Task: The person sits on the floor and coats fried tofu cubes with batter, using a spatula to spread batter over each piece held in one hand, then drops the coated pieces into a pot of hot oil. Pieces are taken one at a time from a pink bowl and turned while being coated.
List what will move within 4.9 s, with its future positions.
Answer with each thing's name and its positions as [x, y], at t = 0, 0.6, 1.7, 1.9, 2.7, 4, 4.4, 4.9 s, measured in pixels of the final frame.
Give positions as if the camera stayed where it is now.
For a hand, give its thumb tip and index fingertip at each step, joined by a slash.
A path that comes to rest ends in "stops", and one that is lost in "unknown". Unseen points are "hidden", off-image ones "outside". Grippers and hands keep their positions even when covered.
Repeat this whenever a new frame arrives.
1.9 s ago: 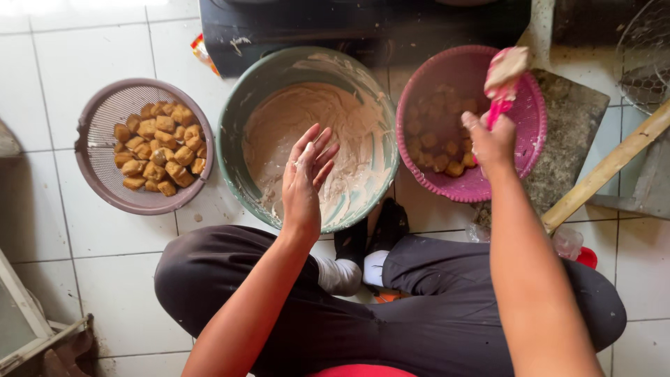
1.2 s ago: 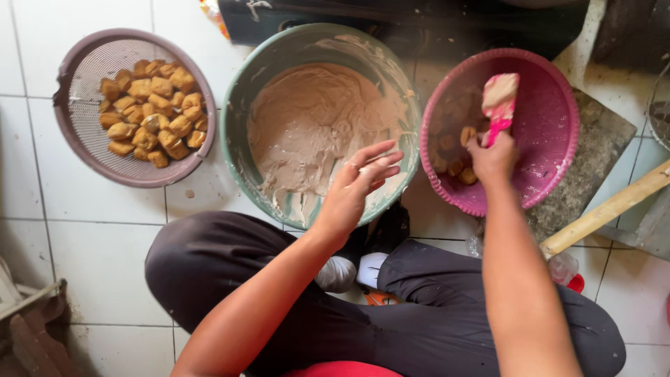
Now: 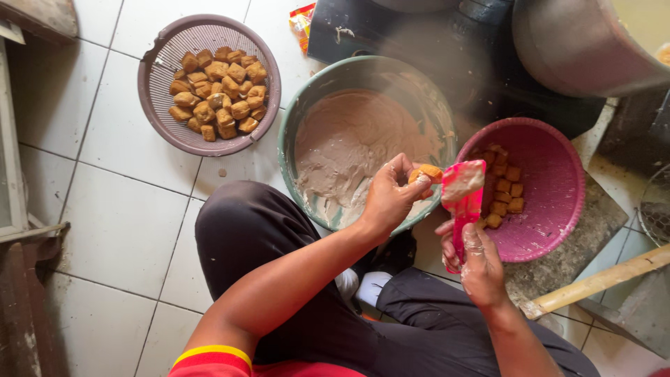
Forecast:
pink spatula: [463, 204] [471, 193] [476, 198] [500, 183] [511, 171] [476, 194] [534, 169] [484, 126]
fried tofu cube: [425, 174] [455, 183] [435, 175] [417, 151] [419, 168] hidden hidden hidden
fried tofu cube: hidden hidden hidden hidden hidden hidden [490, 194] [405, 138]
left hand: [429, 178]/[416, 178] [446, 185]/[459, 161] [436, 184]/[439, 161] [420, 166]/[420, 137] [420, 185]/[412, 150] [414, 191]/[421, 177] [411, 165]/[416, 147] [408, 144]/[412, 128]
right hand: [470, 225]/[443, 231] [469, 217]/[463, 205] [485, 215]/[496, 197] [506, 206]/[513, 193] [505, 212]/[491, 197] [466, 214]/[474, 208] [496, 194]/[502, 189] [456, 156]/[442, 147]

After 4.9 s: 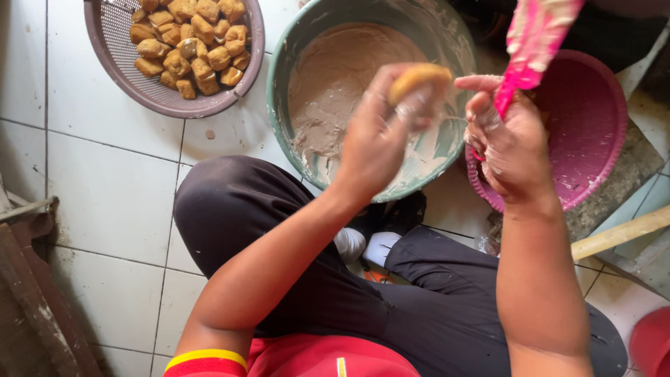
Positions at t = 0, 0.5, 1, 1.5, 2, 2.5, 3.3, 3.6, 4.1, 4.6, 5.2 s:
pink spatula: [523, 61] [347, 157] [378, 185] [525, 155] [484, 162] [520, 147] [482, 177] [481, 171] [616, 160] outside [500, 150]
fried tofu cube: [421, 83] [323, 31] [352, 39] [460, 199] [443, 126] [476, 139] [441, 136] [457, 142] outside hidden hidden
left hand: [425, 91]/[431, 68] [304, 49]/[319, 17] [340, 58]/[339, 16] [472, 200]/[462, 203] [455, 128]/[445, 129] [470, 171]/[485, 115] [433, 136]/[457, 117] [443, 150]/[463, 127] [643, 14]/[586, 21] [491, 91]/[505, 85] [458, 211]/[448, 207]
right hand: [483, 102]/[466, 91] [371, 169]/[360, 153] [403, 203]/[396, 210] [478, 194]/[489, 185] [492, 188]/[463, 186] [525, 179]/[536, 168] [499, 203]/[509, 190] [497, 193]/[493, 185] [601, 190]/[578, 174] outside/[655, 194] [481, 173]/[497, 174]

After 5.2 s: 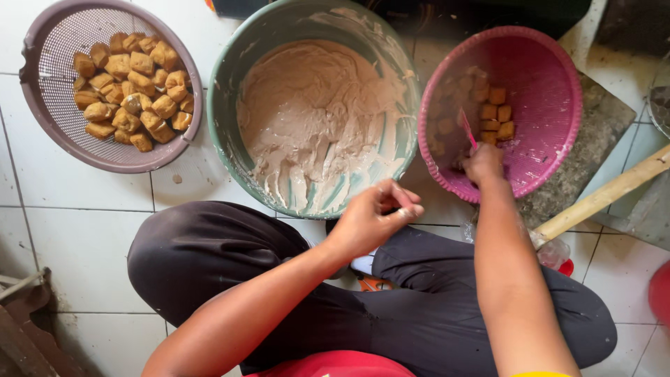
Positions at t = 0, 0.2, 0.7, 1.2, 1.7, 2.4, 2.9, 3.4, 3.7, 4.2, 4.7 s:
pink spatula: [468, 131] [480, 118] [516, 122] [454, 127] [418, 137] [441, 143] [418, 151] [580, 99] [627, 101] [601, 81] [467, 105]
fried tofu cube: hidden hidden [420, 161] [402, 145] [397, 139] [381, 136] [369, 138] [392, 143] hidden hidden hidden
left hand: [419, 210]/[410, 207] [414, 191]/[415, 174] [420, 161]/[422, 154] [397, 140]/[398, 141] [401, 152]/[396, 127] [400, 151]/[402, 127] [372, 151]/[372, 119] [410, 142]/[408, 142] outside [374, 136]/[390, 126] [371, 147]/[386, 140]
right hand: [455, 157]/[470, 156] [460, 148]/[475, 153] [435, 171]/[462, 168] [438, 171]/[430, 170] [429, 167]/[414, 163] [448, 165]/[463, 151] [434, 179]/[429, 171] [576, 135]/[524, 149] [616, 135]/[562, 147] [546, 99]/[559, 109] [451, 133]/[458, 128]

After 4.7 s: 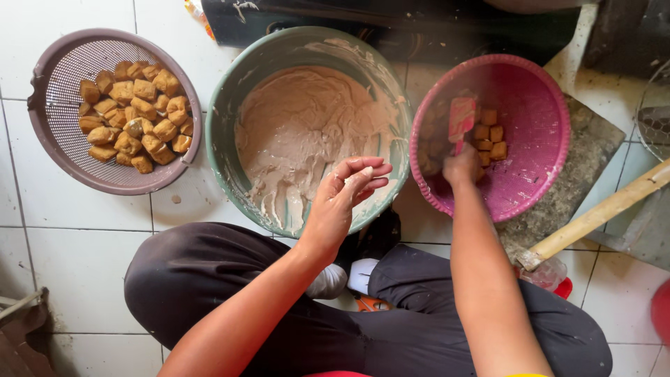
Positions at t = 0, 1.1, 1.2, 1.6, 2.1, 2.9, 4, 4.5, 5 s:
pink spatula: [461, 126] [332, 195] [333, 201] [337, 223] [474, 169] [475, 161] [447, 165] [440, 169] [420, 185]
fried tofu cube: hidden [271, 112] [280, 115] [282, 115] [431, 223] [423, 199] [417, 171] [375, 168] [376, 183]
left hand: [363, 171]/[378, 164] [245, 120]/[260, 98] [252, 122]/[269, 101] [257, 120]/[274, 96] [427, 221]/[436, 215] [411, 194]/[417, 179] [404, 198]/[407, 146] [386, 183]/[381, 149] [376, 195]/[379, 169]
right hand: [446, 152]/[453, 147] [343, 200]/[337, 196] [342, 203]/[338, 201] [346, 226]/[337, 220] [455, 204]/[454, 207] [430, 214]/[448, 202] [455, 195]/[459, 184] [457, 197]/[470, 185] [443, 214]/[434, 210]

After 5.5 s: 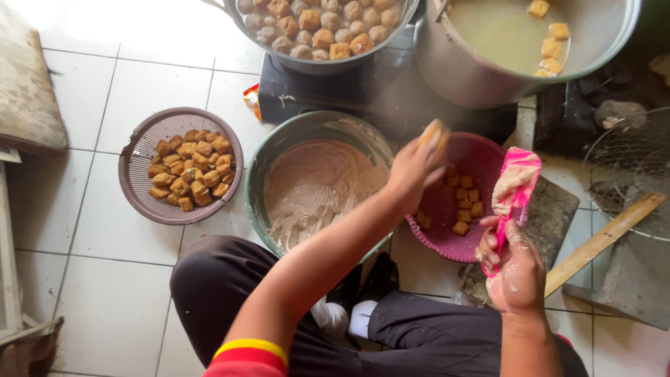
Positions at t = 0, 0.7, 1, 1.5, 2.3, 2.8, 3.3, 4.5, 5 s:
pink spatula: [511, 197] [525, 176] [467, 196] [453, 201] [360, 213] [309, 261] [401, 214] [437, 206] [407, 228]
fried tofu cube: hidden hidden hidden [441, 228] [392, 257] [418, 281] [406, 263] [409, 249] [365, 214]
left hand: [433, 139]/[437, 136] [341, 184]/[355, 172] [378, 247]/[389, 241] [422, 300]/[427, 291] [400, 259]/[392, 246] [424, 296]/[425, 271] [393, 269]/[396, 250] [404, 242]/[410, 244] [366, 212]/[370, 214]
right hand: [515, 223]/[488, 223] [495, 189]/[501, 215] [443, 218]/[457, 227] [438, 230]/[450, 229] [377, 230]/[366, 218] [331, 266]/[321, 261] [421, 251]/[416, 250] [422, 252]/[423, 241] [420, 247]/[403, 258]

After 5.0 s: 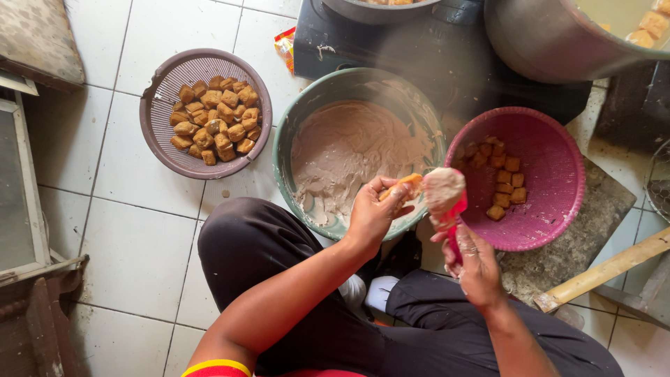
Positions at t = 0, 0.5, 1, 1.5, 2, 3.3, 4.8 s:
pink spatula: [447, 207] [456, 197] [452, 205] [584, 196] [628, 208] [516, 161] [493, 179]
fried tofu cube: [403, 187] [435, 185] [413, 184] [451, 151] hidden hidden hidden
fried tofu cube: hidden hidden hidden hidden hidden [463, 197] [448, 205]
left hand: [404, 186]/[408, 188] [432, 211]/[431, 177] [417, 187]/[412, 176] [458, 151]/[466, 148] [450, 119]/[464, 116] [443, 205]/[449, 188] [435, 202]/[440, 201]
right hand: [459, 230]/[438, 239] [464, 219]/[466, 210] [462, 226]/[472, 214] [573, 228]/[542, 217] [595, 230]/[578, 220] [478, 198]/[501, 202] [463, 209]/[469, 203]

